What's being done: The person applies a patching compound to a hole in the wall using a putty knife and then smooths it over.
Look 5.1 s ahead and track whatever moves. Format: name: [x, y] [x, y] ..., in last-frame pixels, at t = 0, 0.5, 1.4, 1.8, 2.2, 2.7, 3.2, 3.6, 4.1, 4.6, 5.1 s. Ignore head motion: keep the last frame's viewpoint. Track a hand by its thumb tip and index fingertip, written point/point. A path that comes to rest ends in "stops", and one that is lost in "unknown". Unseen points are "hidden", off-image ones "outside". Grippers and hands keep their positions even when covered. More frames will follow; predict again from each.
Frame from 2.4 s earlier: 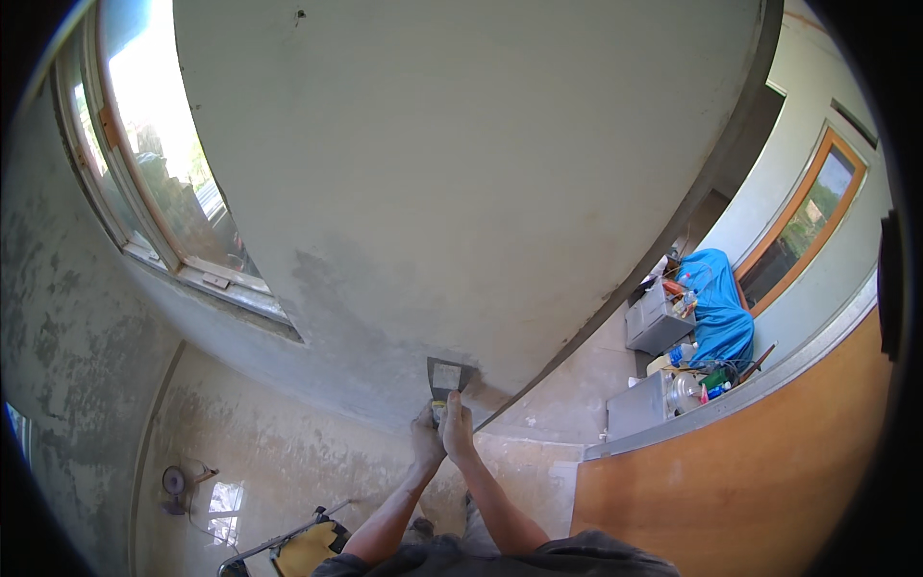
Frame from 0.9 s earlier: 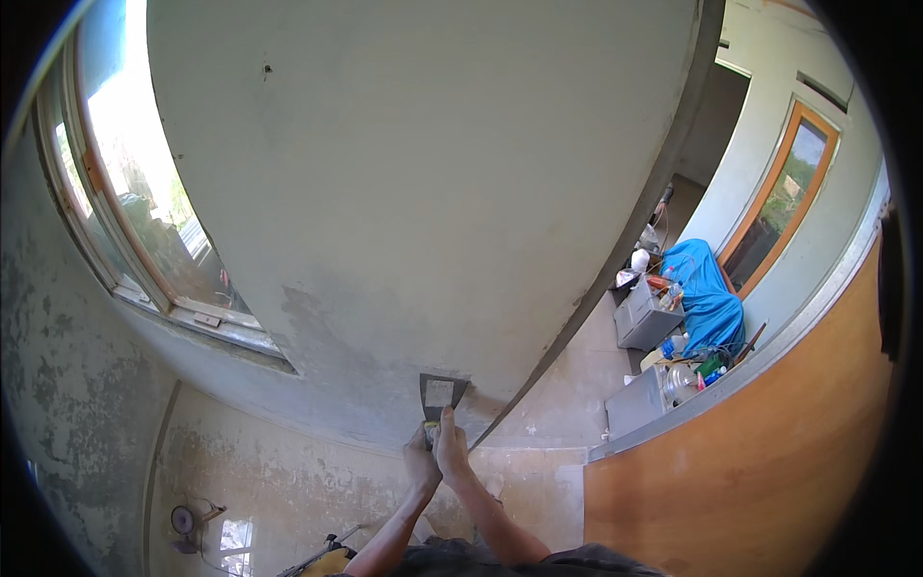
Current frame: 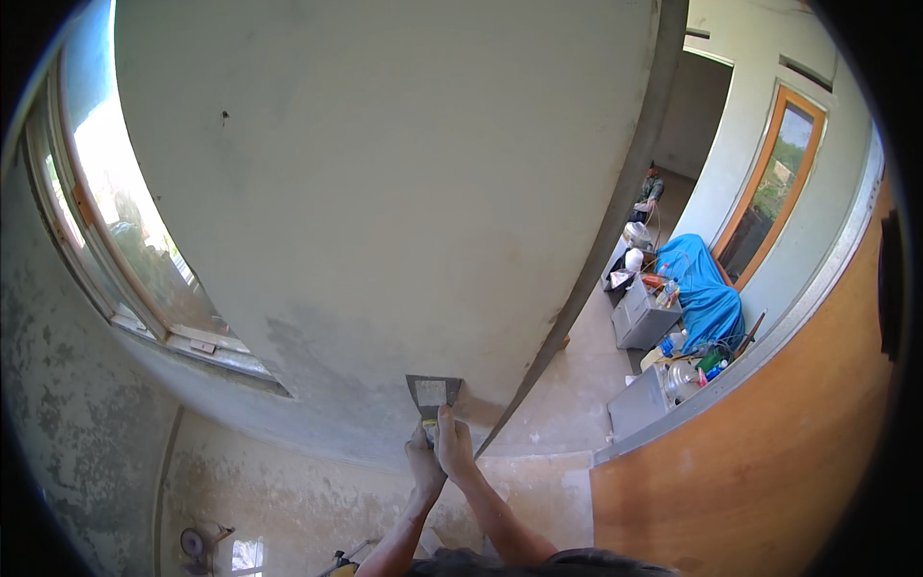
metal putty knife with yellow and black handle: [431, 407] [428, 423] [428, 419] [423, 423] [415, 424] [415, 423] [417, 421] [417, 421] [420, 425] [434, 421] [434, 426]
left hand: [443, 432]/[439, 432] [436, 449]/[432, 444] [447, 442]/[442, 440] [431, 446]/[430, 450] [421, 447]/[423, 450] [416, 444]/[423, 451] [417, 444]/[423, 451] [420, 442]/[427, 449] [428, 442]/[433, 446] [439, 433]/[446, 437] [438, 442]/[445, 451]
right hand: [444, 412]/[436, 445] [439, 426]/[429, 459] [442, 419]/[438, 452] [436, 425]/[426, 460] [428, 428]/[417, 464] [424, 430]/[412, 462] [425, 429]/[413, 462] [428, 428]/[415, 457] [431, 428]/[423, 453] [442, 425]/[435, 445] [442, 431]/[435, 457]

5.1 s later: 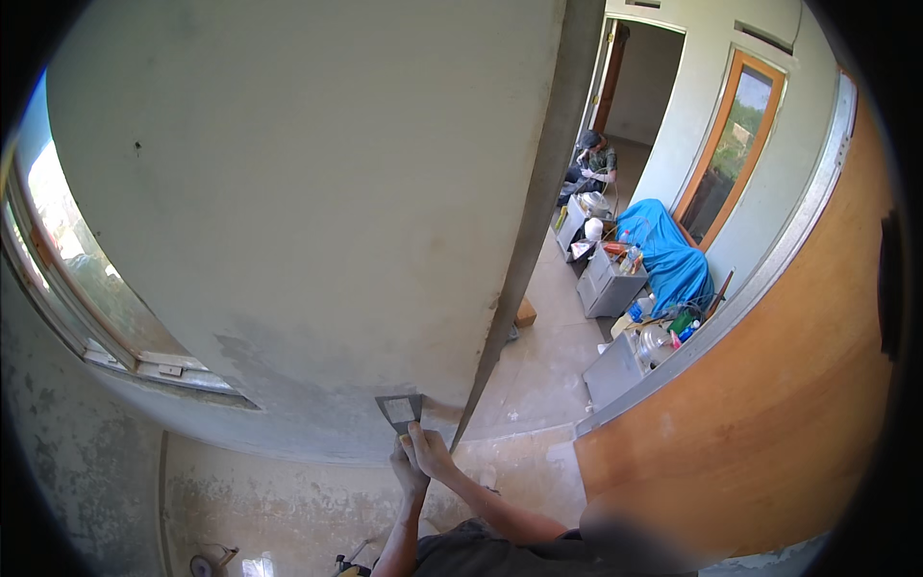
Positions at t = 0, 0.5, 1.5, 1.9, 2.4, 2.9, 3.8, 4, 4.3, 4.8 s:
metal putty knife with yellow and black handle: [402, 420] [403, 420] [402, 421] [407, 401] [418, 397] [416, 403] [419, 411] [419, 422] [417, 420] [408, 420]
left hand: [409, 436]/[417, 443] [411, 436]/[426, 443] [408, 438]/[420, 444] [414, 418]/[424, 421] [423, 414]/[431, 417] [426, 418]/[433, 420] [431, 427]/[432, 428] [428, 435]/[429, 435] [425, 432]/[428, 433] [408, 434]/[414, 434]
right hand: [410, 425]/[408, 451] [412, 426]/[408, 448] [411, 425]/[408, 448] [417, 406]/[413, 431] [428, 401]/[422, 430] [427, 406]/[422, 432] [427, 413]/[424, 439] [427, 421]/[424, 450] [424, 419]/[421, 446] [417, 419]/[410, 450]

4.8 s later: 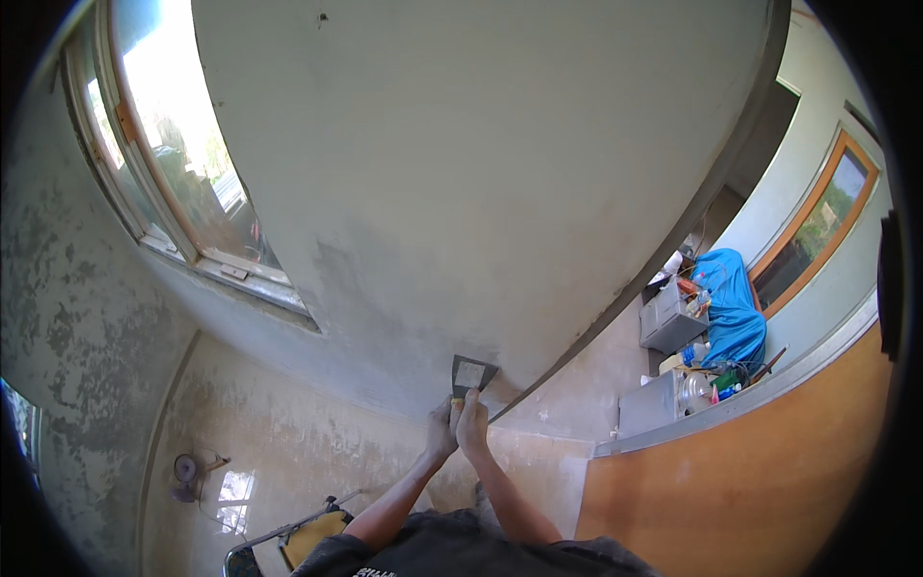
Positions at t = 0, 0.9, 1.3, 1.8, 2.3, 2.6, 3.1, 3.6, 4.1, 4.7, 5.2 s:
metal putty knife with yellow and black handle: [466, 385] [461, 372] [461, 386] [449, 392] [442, 382] [463, 384] [462, 387] [457, 369] [470, 365] [469, 378] [473, 386]
left hand: [461, 398]/[465, 400] [455, 390]/[463, 395] [454, 415]/[455, 410] [455, 427]/[451, 421] [450, 409]/[447, 413] [462, 408]/[454, 410] [452, 404]/[474, 425] [450, 387]/[465, 407] [466, 384]/[479, 403] [467, 395]/[473, 414] [468, 403]/[473, 421]
right hand: [475, 386]/[457, 415] [467, 375]/[448, 402] [469, 392]/[448, 414] [482, 433]/[479, 418] [517, 362]/[587, 326] [497, 380]/[564, 339] [497, 402]/[532, 379] [463, 399]/[455, 390] [475, 395]/[469, 388] [474, 406]/[464, 401] [474, 411]/[464, 407]

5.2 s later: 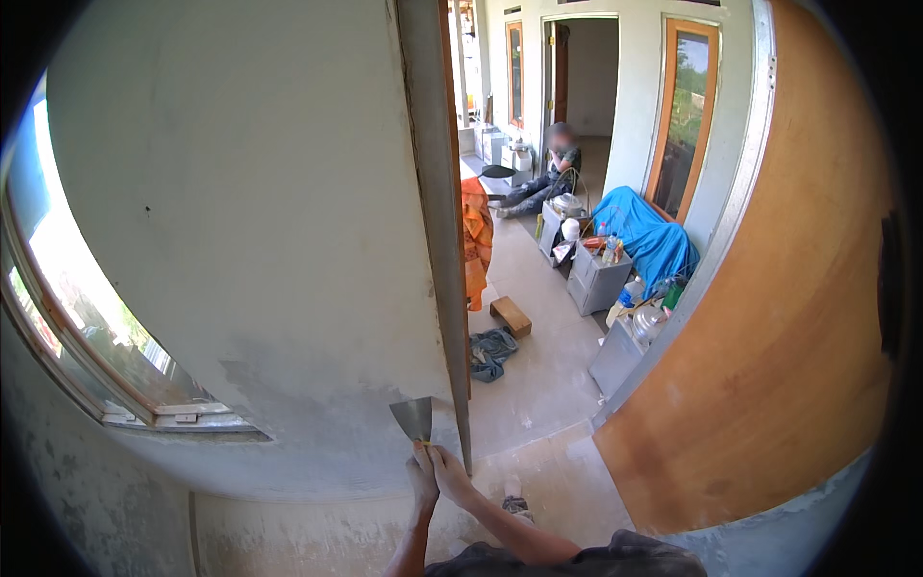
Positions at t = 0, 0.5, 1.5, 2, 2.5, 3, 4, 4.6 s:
metal putty knife with yellow and black handle: [417, 430] [422, 433] [422, 444] [426, 440] [415, 429] [417, 422] [406, 408] [409, 408]
left hand: [418, 445]/[435, 458] [423, 446]/[433, 458] [422, 454]/[435, 465] [424, 448]/[439, 459] [416, 438]/[430, 450] [418, 436]/[433, 447] [407, 427]/[424, 434] [409, 425]/[426, 430]
right hand: [430, 450]/[421, 451] [429, 451]/[421, 453] [432, 458]/[424, 459] [434, 450]/[426, 451] [427, 443]/[418, 444] [429, 439]/[419, 441] [420, 429]/[409, 433] [424, 427]/[410, 433]

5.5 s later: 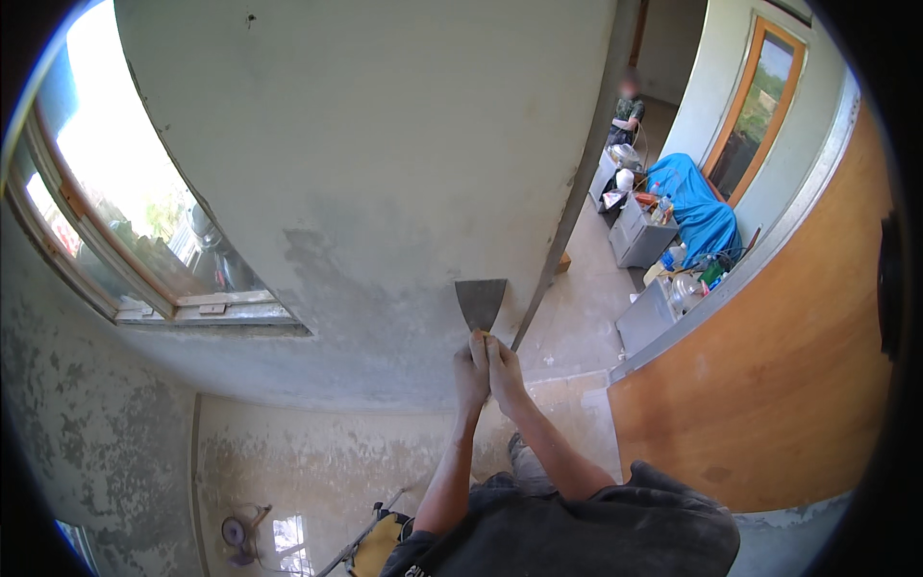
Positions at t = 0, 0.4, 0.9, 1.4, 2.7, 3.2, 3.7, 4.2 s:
metal putty knife with yellow and black handle: [480, 316] [479, 319] [475, 331] [471, 341] [473, 326] [473, 350] [460, 357] [441, 371]
left hand: [478, 334]/[490, 347] [479, 337]/[491, 348] [475, 349]/[489, 359] [469, 357]/[484, 373] [475, 343]/[488, 361] [470, 360]/[486, 379] [463, 372]/[471, 383] [473, 391]/[466, 390]
right hand: [490, 337]/[473, 340] [491, 341]/[473, 344] [489, 351]/[470, 357] [482, 360]/[465, 368] [486, 348]/[473, 355] [481, 367]/[471, 374] [486, 369]/[477, 374] [498, 369]/[473, 377]

